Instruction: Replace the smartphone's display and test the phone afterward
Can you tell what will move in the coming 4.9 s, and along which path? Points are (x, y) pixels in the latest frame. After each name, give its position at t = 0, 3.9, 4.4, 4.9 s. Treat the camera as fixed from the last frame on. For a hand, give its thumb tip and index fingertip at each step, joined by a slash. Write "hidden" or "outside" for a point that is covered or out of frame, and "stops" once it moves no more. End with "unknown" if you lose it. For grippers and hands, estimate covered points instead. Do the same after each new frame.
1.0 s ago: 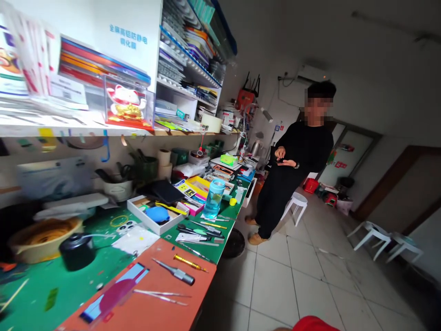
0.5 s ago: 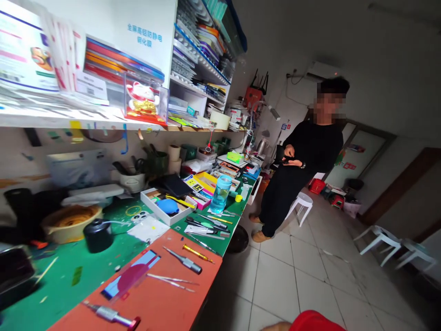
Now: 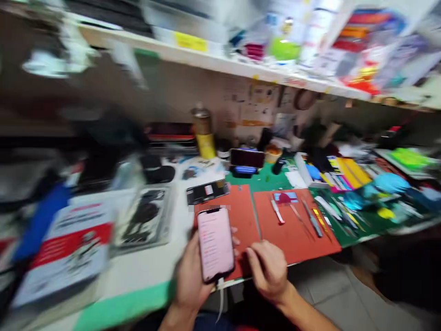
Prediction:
right hand: (249, 254)/(243, 255) (342, 248)/(338, 234) (327, 245)/(323, 240) unknown

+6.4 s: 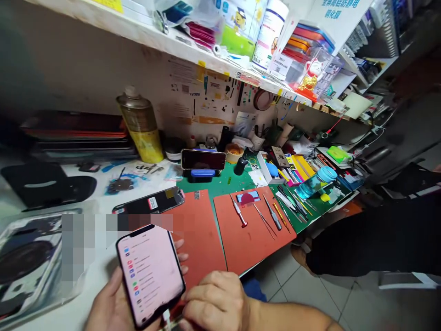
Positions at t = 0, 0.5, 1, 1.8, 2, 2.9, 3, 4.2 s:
right hand: (175, 329)/(177, 319) (212, 263)/(212, 273) (217, 247)/(217, 261) outside outside/(171, 326) outside/(171, 323) outside/(173, 323) (186, 321)/(169, 307)

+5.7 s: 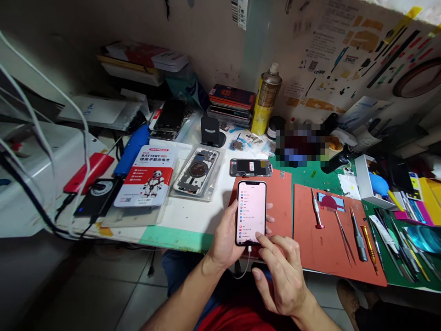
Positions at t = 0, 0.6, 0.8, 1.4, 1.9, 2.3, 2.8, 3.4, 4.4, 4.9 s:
right hand: (260, 268)/(256, 252) (258, 261)/(257, 243) (259, 264)/(257, 246) (259, 264)/(257, 245) (262, 256)/(259, 240) (261, 256)/(256, 240) (260, 264)/(255, 250) (261, 259)/(257, 243) (265, 260)/(261, 260) (258, 273)/(251, 261)

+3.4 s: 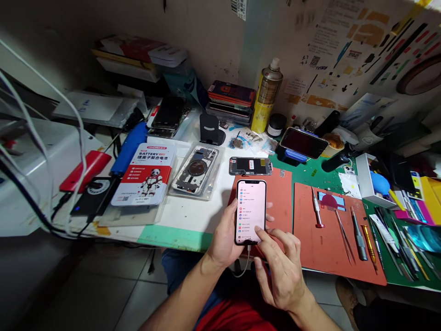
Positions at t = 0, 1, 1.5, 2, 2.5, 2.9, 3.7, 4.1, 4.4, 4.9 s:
right hand: (261, 259)/(256, 243) (265, 260)/(260, 260) (257, 273)/(251, 261) (257, 270)/(250, 255) (263, 261)/(259, 245) (263, 261)/(258, 243) (264, 265)/(259, 260) (254, 267)/(251, 249) (256, 263)/(255, 243) (260, 269)/(256, 256)

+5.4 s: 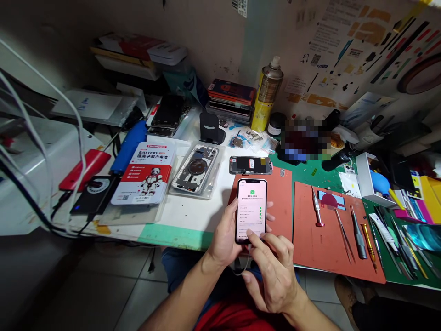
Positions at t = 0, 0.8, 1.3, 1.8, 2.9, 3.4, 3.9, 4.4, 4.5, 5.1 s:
black smartphone with white charging cable: (251, 211) (251, 211) (251, 211) (251, 211) (252, 212) (252, 212) (257, 222) (259, 225) stops
left hand: (239, 197)/(264, 197) (239, 197)/(264, 197) (239, 197)/(265, 199) (239, 196)/(261, 194) (240, 198)/(264, 197) (239, 198)/(266, 198) (248, 206)/(268, 208) (250, 211)/(266, 213) (250, 212)/(267, 216) (250, 213)/(259, 207)
right hand: (249, 270)/(247, 249) (259, 261)/(255, 243) (257, 267)/(251, 252) (262, 262)/(257, 262) (248, 260)/(251, 234) (260, 254)/(262, 243) (285, 201)/(276, 196) (286, 203)/(274, 204) (286, 203)/(274, 204) (267, 198)/(263, 203)

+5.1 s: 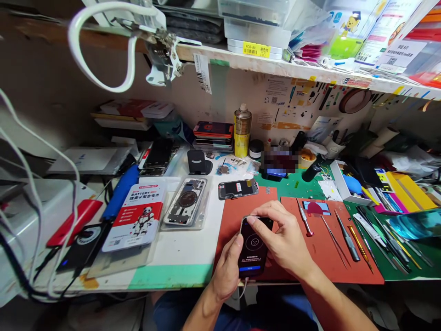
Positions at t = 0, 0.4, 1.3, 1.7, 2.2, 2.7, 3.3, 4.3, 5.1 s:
black smartphone with white charging cable: (254, 248) (245, 241) (244, 190) (242, 188) (242, 188) (237, 182) (234, 183) (235, 185) (234, 186)
left hand: (241, 235)/(251, 227) (229, 225)/(262, 233) (227, 175)/(262, 186) (226, 175)/(259, 183) (225, 176)/(254, 180) (219, 172)/(247, 175) (218, 172)/(245, 176) (219, 174)/(244, 175) (218, 176)/(243, 178)
right hand: (249, 217)/(248, 222) (285, 215)/(278, 212) (249, 247)/(247, 231) (268, 242)/(262, 236) (267, 241)/(259, 234) (265, 234)/(256, 230) stops

